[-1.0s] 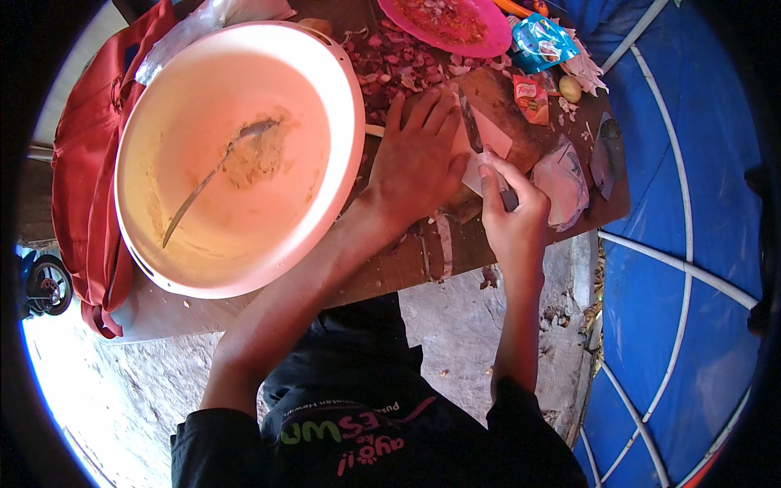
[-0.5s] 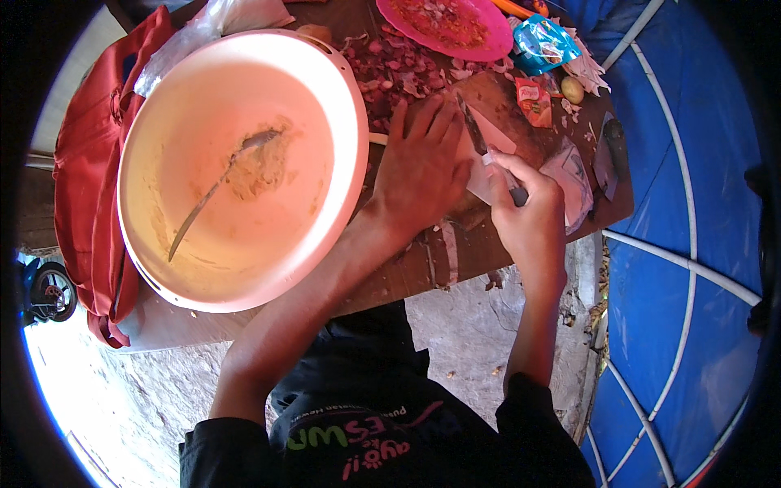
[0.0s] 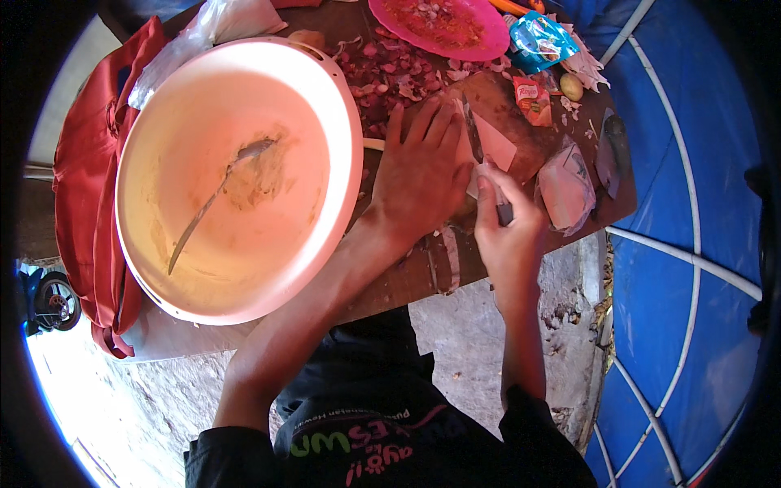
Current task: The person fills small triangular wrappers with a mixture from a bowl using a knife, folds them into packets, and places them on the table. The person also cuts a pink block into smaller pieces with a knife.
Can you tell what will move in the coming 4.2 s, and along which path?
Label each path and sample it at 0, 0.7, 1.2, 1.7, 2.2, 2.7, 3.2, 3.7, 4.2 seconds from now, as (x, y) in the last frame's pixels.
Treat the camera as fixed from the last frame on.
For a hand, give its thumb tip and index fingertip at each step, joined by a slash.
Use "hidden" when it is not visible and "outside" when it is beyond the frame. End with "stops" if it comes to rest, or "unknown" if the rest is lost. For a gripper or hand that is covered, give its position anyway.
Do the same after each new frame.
small knife with dark handle: (481, 162) (489, 159) (493, 186) (491, 204) (498, 196) (497, 196) (492, 203) (497, 226) (503, 249)
right hand: (484, 184)/(487, 167) (498, 174)/(495, 159) (501, 204)/(501, 188) (498, 227)/(501, 209) (507, 221)/(506, 207) (506, 221)/(504, 207) (495, 223)/(496, 206) (501, 247)/(504, 227) (507, 271)/(509, 250)

